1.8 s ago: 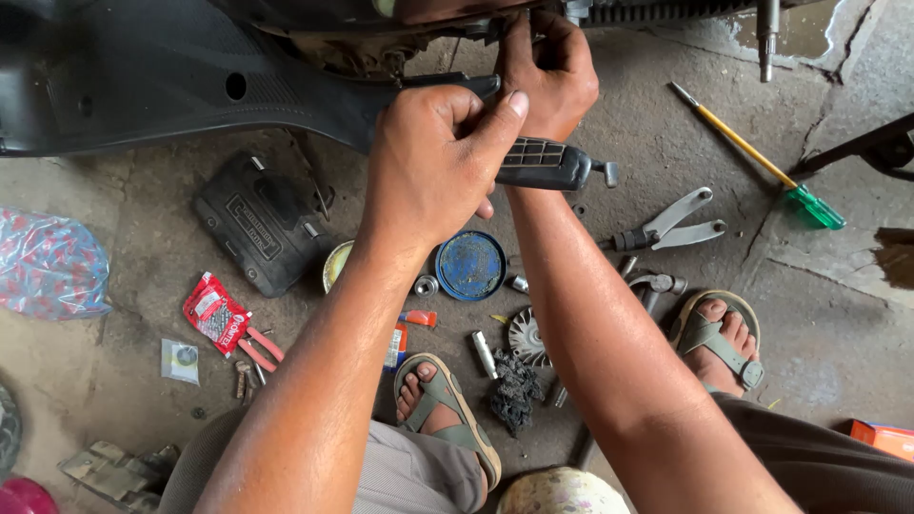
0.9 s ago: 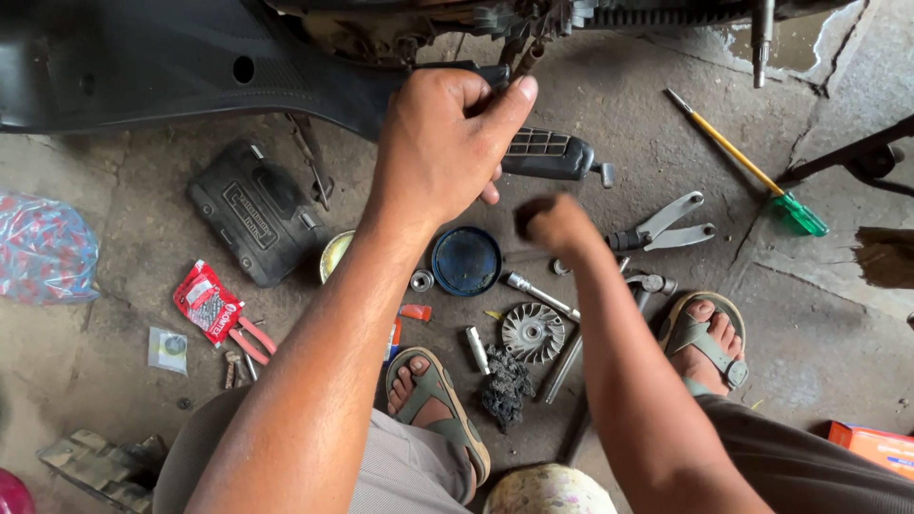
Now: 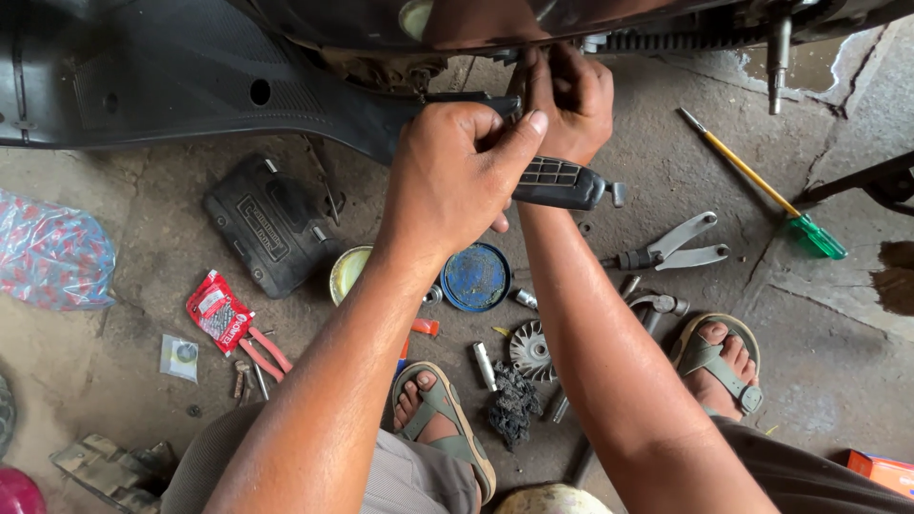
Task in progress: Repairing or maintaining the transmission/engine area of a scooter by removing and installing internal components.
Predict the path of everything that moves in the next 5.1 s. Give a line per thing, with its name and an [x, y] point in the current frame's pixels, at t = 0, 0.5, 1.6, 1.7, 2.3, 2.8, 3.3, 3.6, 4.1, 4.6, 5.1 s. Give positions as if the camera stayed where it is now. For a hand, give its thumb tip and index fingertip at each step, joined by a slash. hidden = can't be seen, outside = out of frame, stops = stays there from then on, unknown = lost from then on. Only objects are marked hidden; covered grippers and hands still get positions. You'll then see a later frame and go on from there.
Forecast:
small steel nut: hidden hidden hidden hidden hidden hidden [577, 123] [601, 85] [635, 121] [582, 203] hidden
left hand: [542, 115]/[503, 180] [545, 120]/[503, 187] [542, 116]/[509, 180] [538, 114]/[505, 179] [522, 119]/[503, 160] [522, 118]/[507, 162] [540, 126]/[508, 175] [547, 125]/[507, 177] [542, 151]/[525, 141] [547, 273]/[496, 266] [469, 246]/[458, 247]
right hand: [540, 53]/[559, 48] [544, 51]/[554, 48] [542, 84]/[553, 76] [549, 147]/[557, 144] [574, 289]/[585, 279] [578, 255]/[603, 246] [575, 135]/[586, 104] [597, 108]/[611, 68] [644, 128]/[642, 106] [611, 188]/[611, 213] [457, 283]/[446, 287]

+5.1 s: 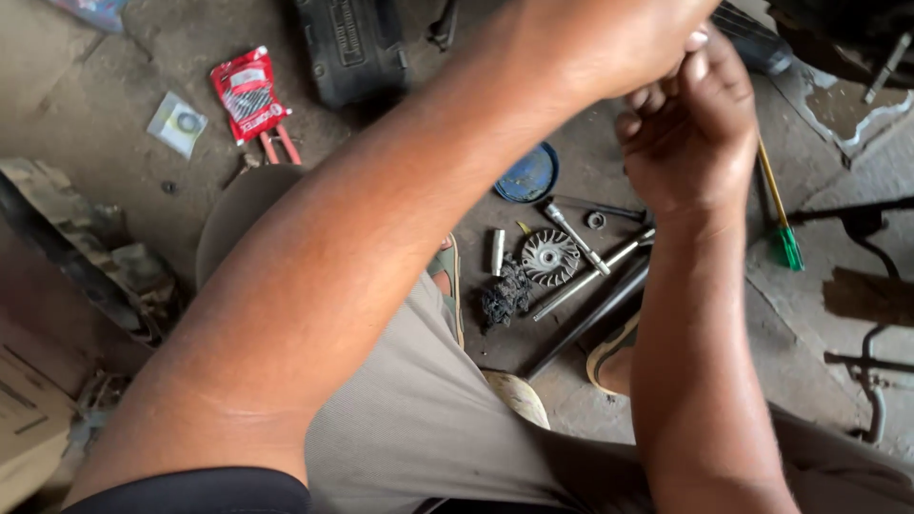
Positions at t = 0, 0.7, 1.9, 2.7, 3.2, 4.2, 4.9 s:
left hand: [732, 15]/[704, 22] outside [863, 10]/outside [845, 36]/outside [873, 6]/outside outside outside
right hand: [679, 56]/[672, 53] [495, 180]/[504, 162] outside [629, 83]/[648, 50] [552, 271]/[551, 265] [576, 238]/[574, 225] [859, 34]/[903, 1]

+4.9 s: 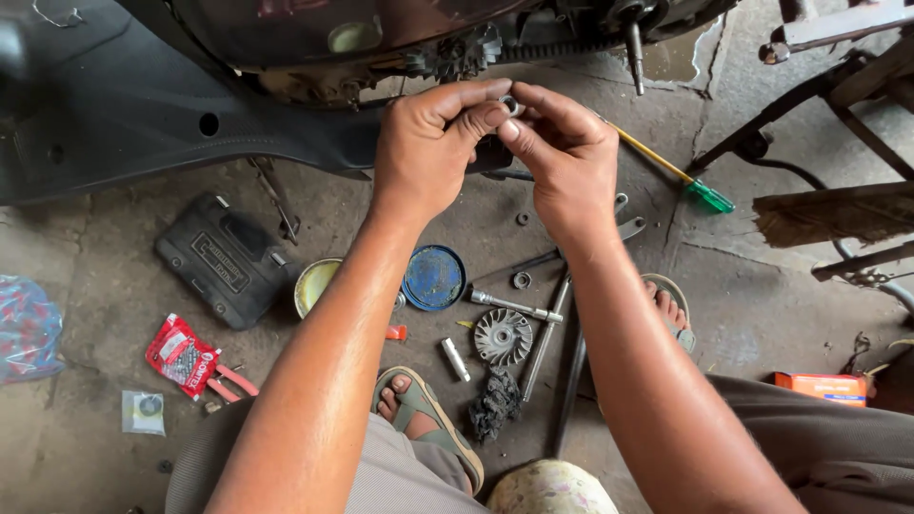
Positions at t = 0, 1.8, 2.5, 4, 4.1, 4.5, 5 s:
small steel nut: [508, 104] [468, 66] [458, 72] [440, 59] [436, 58] hidden hidden
left hand: [505, 108]/[505, 80] [797, 508]/[701, 376] [559, 196]/[512, 144] [563, 261]/[553, 227] [552, 270]/[538, 243] [541, 268]/[523, 272] [469, 196]/[428, 232]
right hand: [504, 131]/[513, 91] [474, 69]/[481, 78] [463, 76]/[472, 82] [453, 55]/[439, 70] [443, 57]/[439, 75] [439, 79]/[433, 94] [445, 77]/[423, 95]

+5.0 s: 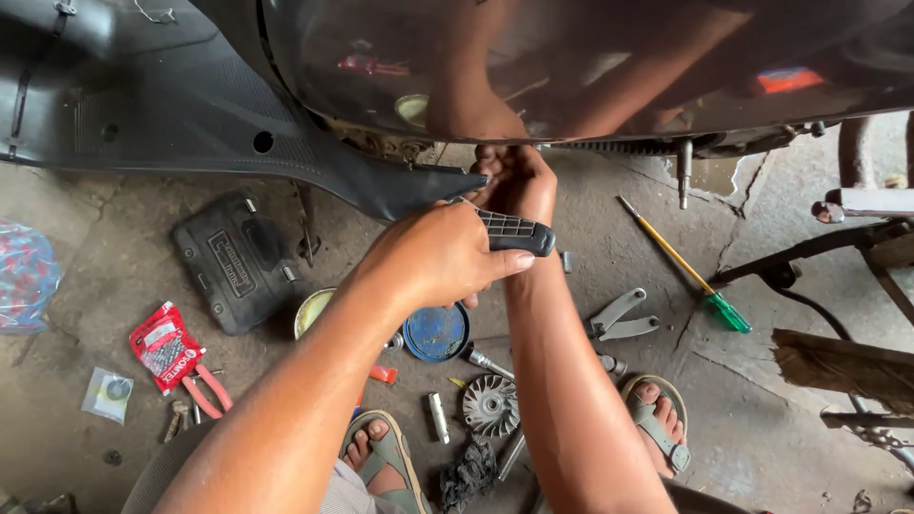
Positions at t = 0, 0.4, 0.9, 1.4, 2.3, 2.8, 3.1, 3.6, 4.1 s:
left hand: [529, 258]/[480, 281] [529, 261]/[478, 285] [532, 262]/[482, 288] [537, 264]/[482, 290] [539, 265]/[486, 293] [518, 302]/[483, 276] [491, 146]/[481, 140] [506, 149]/[520, 154] [488, 139]/[482, 139]
right hand: [520, 139]/[497, 151] [515, 139]/[502, 155] [519, 146]/[509, 150] [513, 144]/[513, 152] [536, 141]/[511, 148] [541, 149]/[556, 139] [588, 126]/[545, 138] [539, 136]/[504, 144] [545, 112]/[532, 119]

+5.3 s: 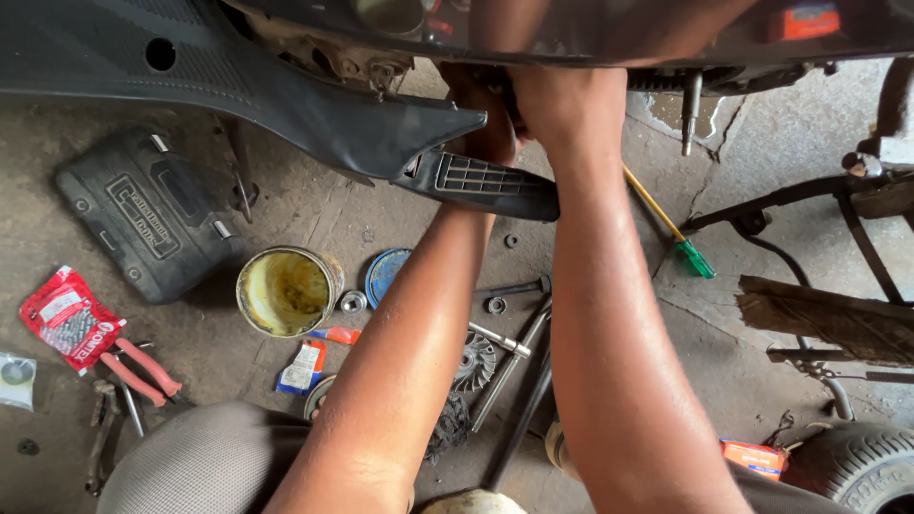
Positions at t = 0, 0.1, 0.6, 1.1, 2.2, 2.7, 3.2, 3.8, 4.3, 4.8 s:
Y-shaped pulley holder tool: [537, 286] [537, 286] [537, 286] [537, 286] [603, 297] [616, 276] [650, 320] [620, 167] [634, 131] [632, 126]
left hand: [482, 70]/[488, 68] [482, 68]/[496, 68] [431, 61]/[515, 68] [467, 60]/[522, 65] [537, 387]/[496, 347] [590, 418]/[549, 356] [546, 255]/[500, 243] [543, 69]/[552, 92] [543, 57]/[548, 73] [541, 66]/[546, 71]
right hand: [511, 33]/[525, 37] [507, 40]/[535, 26] [527, 38]/[569, 35] [541, 35]/[545, 51] [558, 257]/[555, 282] [581, 252]/[586, 266] [635, 285]/[629, 284] [609, 174]/[640, 126] [611, 148]/[642, 97] [613, 145]/[644, 89]

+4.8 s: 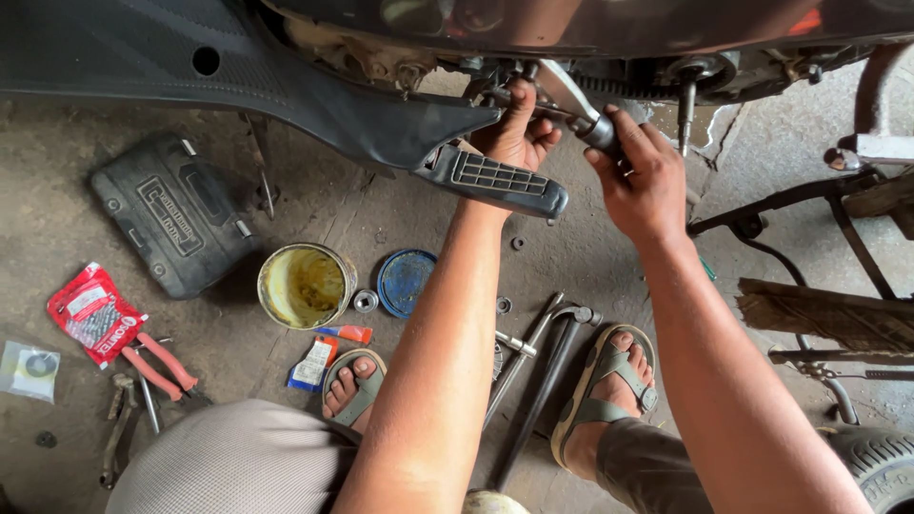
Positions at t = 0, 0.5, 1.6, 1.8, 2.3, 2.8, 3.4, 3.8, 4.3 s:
Y-shaped pulley holder tool: [597, 131] [600, 129] [598, 138] [605, 131] [601, 125] [601, 112] [520, 133] [527, 118] hidden
T-handle socket wrench: [526, 348] [526, 348] [526, 348] [526, 348] [526, 348] [526, 348] [526, 348] [526, 348] [536, 317]
left hand: [524, 89]/[529, 95] [488, 96]/[497, 90] [532, 88]/[530, 84] [528, 84]/[525, 75] [516, 78]/[527, 73] [520, 71]/[507, 81] [557, 87]/[449, 74] [564, 93]/[500, 98] [522, 100]/[512, 102]
right hand: [587, 155]/[611, 107] [592, 151]/[616, 101] [588, 155]/[608, 118] [595, 149]/[613, 109] [594, 146]/[612, 96] [594, 131]/[620, 82] [505, 166]/[529, 125] [540, 175]/[574, 130] [531, 332]/[540, 312]

